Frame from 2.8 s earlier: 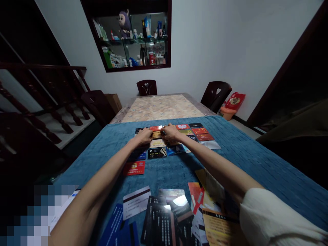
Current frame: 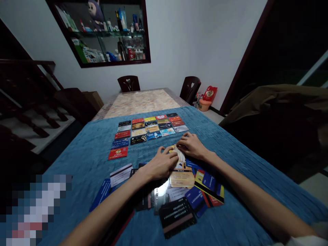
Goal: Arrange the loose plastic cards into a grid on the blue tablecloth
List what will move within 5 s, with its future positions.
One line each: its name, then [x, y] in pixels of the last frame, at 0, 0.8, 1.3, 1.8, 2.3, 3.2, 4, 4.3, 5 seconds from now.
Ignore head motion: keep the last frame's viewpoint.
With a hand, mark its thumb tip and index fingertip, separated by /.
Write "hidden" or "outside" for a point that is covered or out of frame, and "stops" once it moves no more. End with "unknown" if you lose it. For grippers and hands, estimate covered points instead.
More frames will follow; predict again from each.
black card with gold lettering: [178, 156] [172, 156] [170, 155] [166, 148] [164, 148] [163, 145] [161, 145] [156, 144] [140, 137]
left hand: [172, 167]/[178, 163] [171, 163]/[166, 161] [165, 158]/[163, 163] [157, 150]/[163, 151] [157, 149]/[162, 151] [152, 146]/[160, 144] [152, 148]/[157, 141] [148, 151]/[152, 140] [134, 144]/[137, 135]
right hand: [178, 147]/[177, 147] [175, 158]/[172, 152] [174, 153]/[172, 152] [174, 145]/[168, 143] [172, 147]/[167, 143] [172, 148]/[166, 140] [170, 148]/[165, 139] [165, 147]/[161, 138] [150, 142]/[145, 132]

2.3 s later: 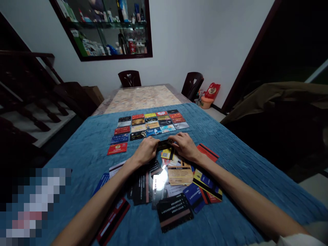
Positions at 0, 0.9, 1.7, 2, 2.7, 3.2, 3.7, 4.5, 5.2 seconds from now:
black card with gold lettering: [163, 144] [162, 142] [161, 141] [156, 140] [140, 133] [137, 135] stops
left hand: [156, 145]/[161, 147] [152, 142]/[159, 141] [152, 144]/[156, 137] [148, 147]/[152, 136] [133, 140]/[137, 131] [131, 140]/[134, 135] [131, 141]/[134, 137] stops
right hand: [172, 143]/[167, 139] [171, 145]/[166, 136] [169, 145]/[165, 136] [164, 143]/[160, 134] [149, 138]/[144, 128] [146, 139]/[143, 132] [146, 140]/[144, 135] [145, 139]/[144, 136] [152, 139]/[149, 136]

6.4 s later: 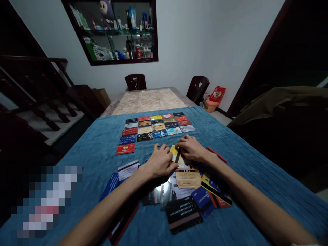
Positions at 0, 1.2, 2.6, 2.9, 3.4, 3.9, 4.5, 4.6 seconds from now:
yellow plastic card: [176, 154] [174, 150] [171, 148] stops
left hand: [178, 165]/[171, 161] [168, 153]/[168, 159] [160, 149]/[166, 146] [160, 151]/[166, 146] [160, 150]/[165, 146] [160, 150]/[165, 144] [162, 152]/[166, 143] [162, 152]/[166, 143]
right hand: [182, 150]/[175, 149] [178, 147]/[175, 148] [179, 149]/[172, 142] [179, 149]/[172, 142] [177, 149]/[171, 141] stops

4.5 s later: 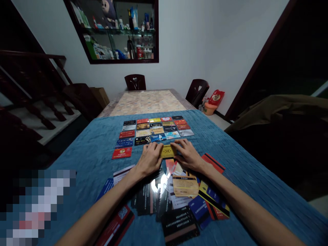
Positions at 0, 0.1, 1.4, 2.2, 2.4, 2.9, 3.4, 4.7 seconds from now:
yellow plastic card: [168, 151] [167, 151] [143, 151] stops
black card with white text and stripe: hidden hidden [152, 195] [152, 195] [152, 195] [152, 195] [152, 195] [150, 187]
left hand: [160, 157]/[164, 148] [160, 157]/[164, 148] [137, 157]/[139, 152] [135, 157]/[138, 153] [135, 156]/[138, 153] [135, 154]/[138, 156] [137, 153]/[139, 156] [142, 191]/[143, 177]
right hand: [174, 155]/[170, 144] [174, 155]/[170, 144] [151, 156]/[149, 150] [148, 155]/[148, 151] [148, 154]/[149, 151] [147, 154]/[148, 151] [149, 153]/[148, 152] [151, 189]/[145, 187]

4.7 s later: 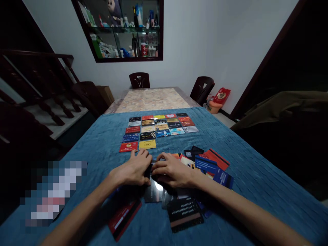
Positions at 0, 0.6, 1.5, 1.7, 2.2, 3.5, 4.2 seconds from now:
black card with white text and stripe: [155, 179] [156, 169] [158, 166] [158, 166] [159, 165] [159, 153] [157, 152]
left hand: [148, 182]/[149, 169] [153, 168]/[154, 166] [159, 176]/[155, 169] [158, 175]/[155, 168] [157, 171]/[152, 173] [149, 156]/[154, 158] [148, 153]/[152, 155]
right hand: [157, 180]/[151, 178] [160, 169]/[157, 167] [163, 169]/[159, 163] [162, 170]/[160, 164] [165, 169]/[161, 165] [165, 157]/[160, 150] [164, 154]/[158, 147]

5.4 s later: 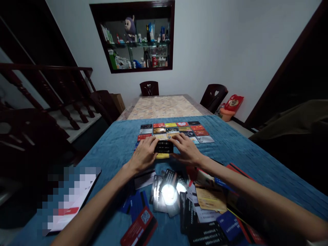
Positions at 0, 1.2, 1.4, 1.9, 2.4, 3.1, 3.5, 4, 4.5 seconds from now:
black card with white text and stripe: [164, 146] [146, 125] [146, 124] [146, 126] stops
left hand: [156, 153]/[161, 141] [141, 129]/[143, 125] [141, 128]/[143, 126] [141, 129]/[143, 128] [141, 129]/[144, 129] [140, 129]/[143, 128] [141, 128]/[143, 127] [144, 136]/[146, 139] [146, 152]/[149, 154]
right hand: [170, 152]/[167, 141] [151, 127]/[149, 123] [151, 127]/[148, 123] [152, 127]/[149, 125] [152, 127]/[149, 126] [152, 127]/[150, 126] [151, 125]/[151, 126] [153, 132]/[152, 134] [154, 149]/[153, 151]

